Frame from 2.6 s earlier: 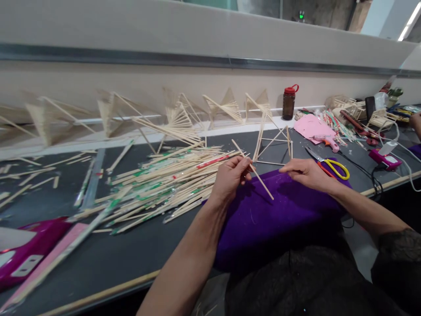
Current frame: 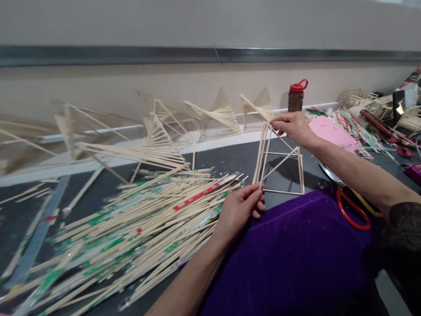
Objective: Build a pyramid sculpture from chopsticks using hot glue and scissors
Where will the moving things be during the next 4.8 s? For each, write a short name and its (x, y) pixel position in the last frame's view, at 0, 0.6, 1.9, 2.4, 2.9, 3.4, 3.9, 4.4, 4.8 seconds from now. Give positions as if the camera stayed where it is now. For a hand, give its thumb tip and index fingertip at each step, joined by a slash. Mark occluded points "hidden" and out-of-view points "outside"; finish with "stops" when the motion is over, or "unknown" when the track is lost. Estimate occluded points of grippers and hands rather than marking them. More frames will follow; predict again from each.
left hand: (265, 190)/(266, 188) (264, 192)/(265, 192) (261, 193)/(260, 193) (260, 190)/(261, 195) (259, 188)/(260, 193) (259, 187)/(259, 189) stops

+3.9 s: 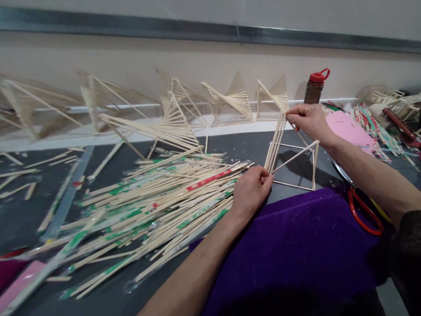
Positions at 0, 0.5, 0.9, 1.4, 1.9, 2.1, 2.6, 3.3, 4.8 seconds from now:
bare wooden chopstick: (278, 146) (278, 145) (279, 145) (278, 144) (279, 144) (279, 145) (279, 149) hidden (292, 157)
left hand: (269, 176)/(268, 180) (268, 176)/(267, 181) (268, 175)/(267, 180) (269, 175)/(267, 180) (269, 175)/(267, 181) (269, 174)/(267, 181) (259, 173)/(261, 180) (242, 152)/(257, 154) (284, 188)/(286, 191)

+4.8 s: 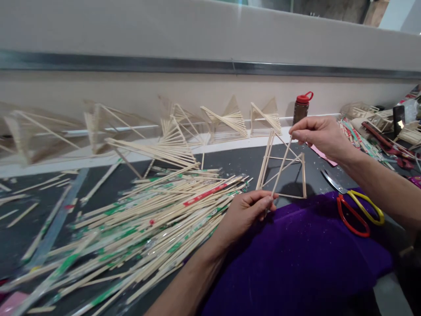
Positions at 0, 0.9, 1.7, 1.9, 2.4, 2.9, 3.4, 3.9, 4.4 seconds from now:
bare wooden chopstick: (281, 169) (270, 163) (270, 162) stops
left hand: (276, 198)/(278, 200) (267, 194)/(268, 196) (267, 193)/(265, 198) (266, 193)/(265, 199) (265, 190)/(265, 200) (264, 193)/(264, 195) stops
right hand: (292, 134)/(290, 135) (279, 134)/(272, 134) (278, 135)/(271, 135) (279, 134)/(273, 136) (280, 134)/(276, 137) (280, 134)/(278, 137) (281, 135)/(279, 137) (279, 133)/(274, 136) (278, 133)/(272, 135)

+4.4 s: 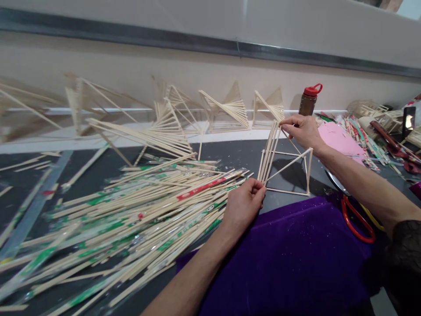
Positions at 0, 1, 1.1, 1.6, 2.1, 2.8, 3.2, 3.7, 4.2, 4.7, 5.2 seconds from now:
bare wooden chopstick: (272, 154) (271, 154) (272, 154) (271, 155) (272, 155) (272, 155) (272, 154) (267, 145) (278, 125) (263, 140) (257, 219)
left hand: (265, 188)/(264, 192) (264, 189)/(264, 192) (265, 189)/(264, 192) (265, 189)/(263, 187) (265, 187)/(265, 187) (266, 186)/(266, 186) (265, 186)/(266, 187) (267, 187)/(264, 184) (293, 204)/(280, 192) (286, 198)/(278, 195) (290, 208)/(282, 219)
right hand: (284, 126)/(277, 128) (281, 126)/(278, 128) (281, 126)/(279, 128) (281, 126)/(279, 128) (281, 126)/(280, 128) (281, 125)/(279, 127) (281, 124)/(280, 127) (317, 104)/(315, 109) (287, 194)/(275, 184) (279, 193)/(272, 190) (289, 207)/(281, 210)

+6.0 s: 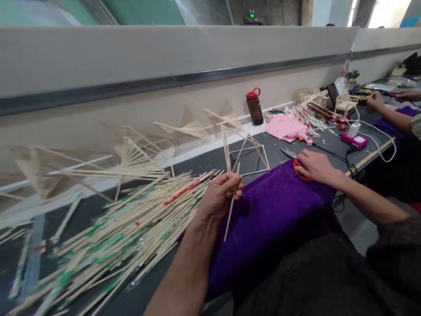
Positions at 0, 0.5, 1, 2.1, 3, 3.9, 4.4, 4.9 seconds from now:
bare wooden chopstick: (232, 202) (226, 201) (224, 198) (223, 192) (228, 182) (232, 184) (232, 179) (229, 180)
scissors with red and yellow handles: (299, 162) (305, 160) (313, 141) (257, 179) (256, 178) (260, 180) (258, 178) (259, 174)
left hand: (244, 178)/(239, 181) (234, 175)/(232, 176) (232, 171)/(230, 175) (233, 179)/(234, 180) (233, 177)/(236, 178) (237, 177)/(239, 189) (240, 175)/(241, 178) (235, 173)/(239, 182)
right hand: (294, 168)/(295, 163) (311, 166)/(307, 154) (304, 160)/(302, 134) (252, 189)/(241, 175) (251, 192)/(243, 171) (255, 186)/(242, 172) (255, 183)/(244, 170) (254, 186)/(255, 167)

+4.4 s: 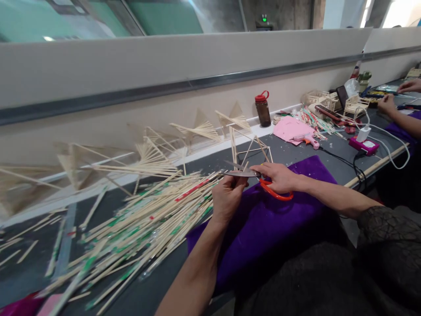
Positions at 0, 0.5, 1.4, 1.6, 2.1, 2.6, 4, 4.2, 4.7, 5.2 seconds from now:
left hand: (245, 177)/(246, 180) (241, 175)/(244, 184) (240, 177)/(242, 188) (242, 177)/(242, 192) (242, 179)/(244, 191) (242, 178)/(243, 187) (242, 177)/(244, 183) (243, 178)/(244, 188) (244, 178)/(244, 191) (243, 178)/(244, 182)
right hand: (259, 185)/(249, 171) (258, 187)/(260, 169) (256, 191)/(257, 173) (258, 191)/(258, 174) (262, 186)/(262, 179) stops

